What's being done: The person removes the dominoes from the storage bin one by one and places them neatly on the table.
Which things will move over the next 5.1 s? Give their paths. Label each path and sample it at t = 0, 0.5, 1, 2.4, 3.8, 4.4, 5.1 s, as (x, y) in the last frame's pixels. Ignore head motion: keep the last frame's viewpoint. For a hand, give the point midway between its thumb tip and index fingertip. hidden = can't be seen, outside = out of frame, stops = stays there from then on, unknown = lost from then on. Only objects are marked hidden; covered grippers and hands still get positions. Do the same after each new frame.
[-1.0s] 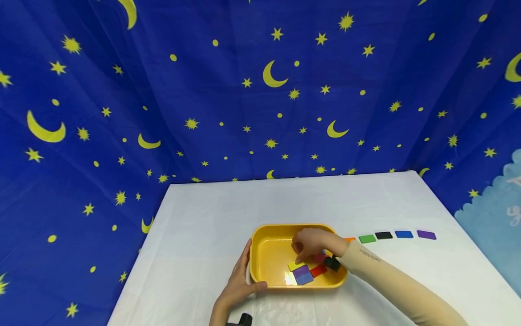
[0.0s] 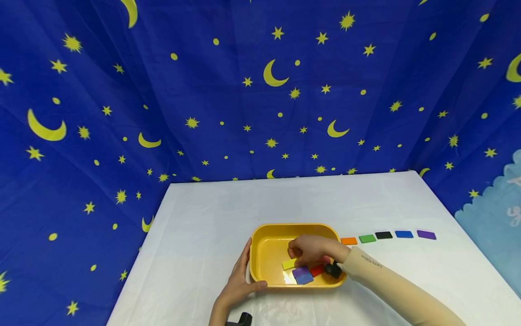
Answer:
yellow domino: (290, 264) (288, 261) (285, 261) (358, 245) (354, 254) stops
right hand: (293, 263) (295, 261) (292, 263) (363, 250) (362, 261) (336, 235) (304, 262)

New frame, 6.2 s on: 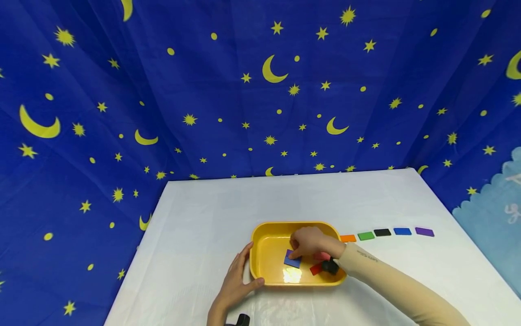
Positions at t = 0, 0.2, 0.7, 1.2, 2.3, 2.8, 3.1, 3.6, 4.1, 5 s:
purple domino: (294, 255) (294, 255) (292, 256) (293, 253) (289, 247) (302, 231) (325, 217) (359, 235) (374, 249) (371, 251)
right hand: (292, 255) (294, 255) (295, 259) (298, 253) (294, 250) (307, 234) (329, 223) (364, 234) (378, 250) (378, 253)

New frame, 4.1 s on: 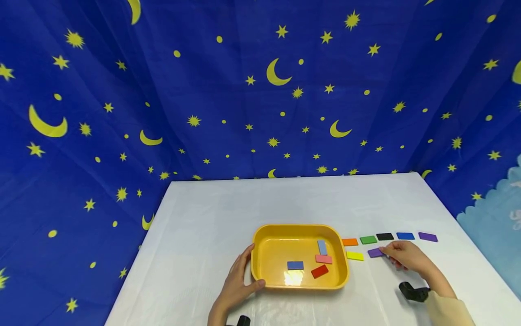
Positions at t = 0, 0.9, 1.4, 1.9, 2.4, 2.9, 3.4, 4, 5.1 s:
blue domino: (296, 265) (296, 265) (296, 265) (296, 265) (296, 265) (294, 265) (294, 264) (294, 264) (306, 238)
right hand: (381, 255) (380, 257) (366, 238) (311, 243) (300, 258) (298, 265) (298, 266) (299, 268) (309, 241)

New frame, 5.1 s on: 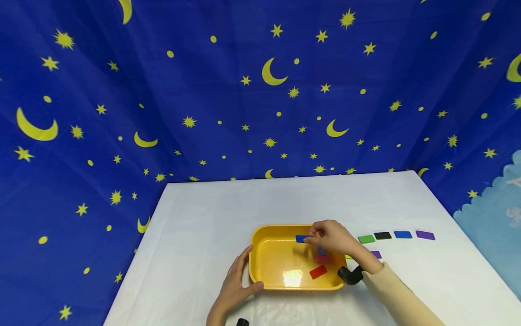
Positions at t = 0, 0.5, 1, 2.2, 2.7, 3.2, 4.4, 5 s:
blue domino: (304, 239) (351, 229) (385, 247) (389, 254) stops
red domino: (317, 272) (317, 272) (317, 272) (317, 272) (317, 272) (317, 272) (318, 272) (302, 271)
right hand: (307, 242) (355, 232) (388, 248) (392, 250) (383, 244) (336, 231) (320, 265) (305, 261)

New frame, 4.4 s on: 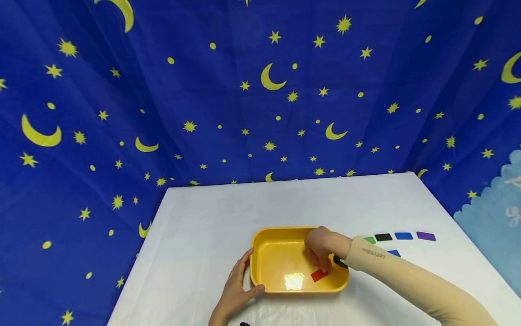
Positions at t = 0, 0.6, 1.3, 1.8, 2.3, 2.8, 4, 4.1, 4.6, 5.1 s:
red domino: (319, 274) (303, 273) (291, 269) (290, 268) (289, 262) (291, 251) (409, 243) (409, 246) (409, 251) (408, 251)
right hand: (321, 267) (306, 264) (297, 267) (296, 269) (295, 266) (296, 253) (415, 244) (416, 246) (417, 252) (404, 243)

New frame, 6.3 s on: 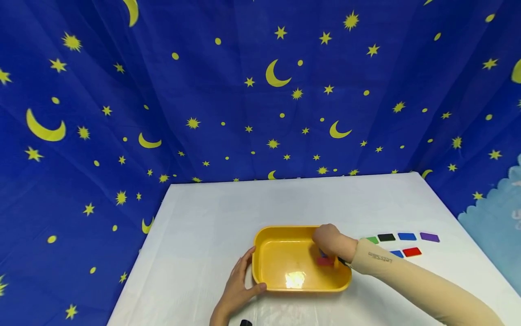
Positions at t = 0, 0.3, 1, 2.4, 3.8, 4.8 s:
light blue domino: (323, 253) (319, 254) (292, 253) (291, 255) (371, 220) (431, 249)
pink domino: (326, 262) (324, 263) (294, 266) stops
right hand: (322, 247) (320, 250) (295, 260) (295, 256) (376, 222) (438, 254)

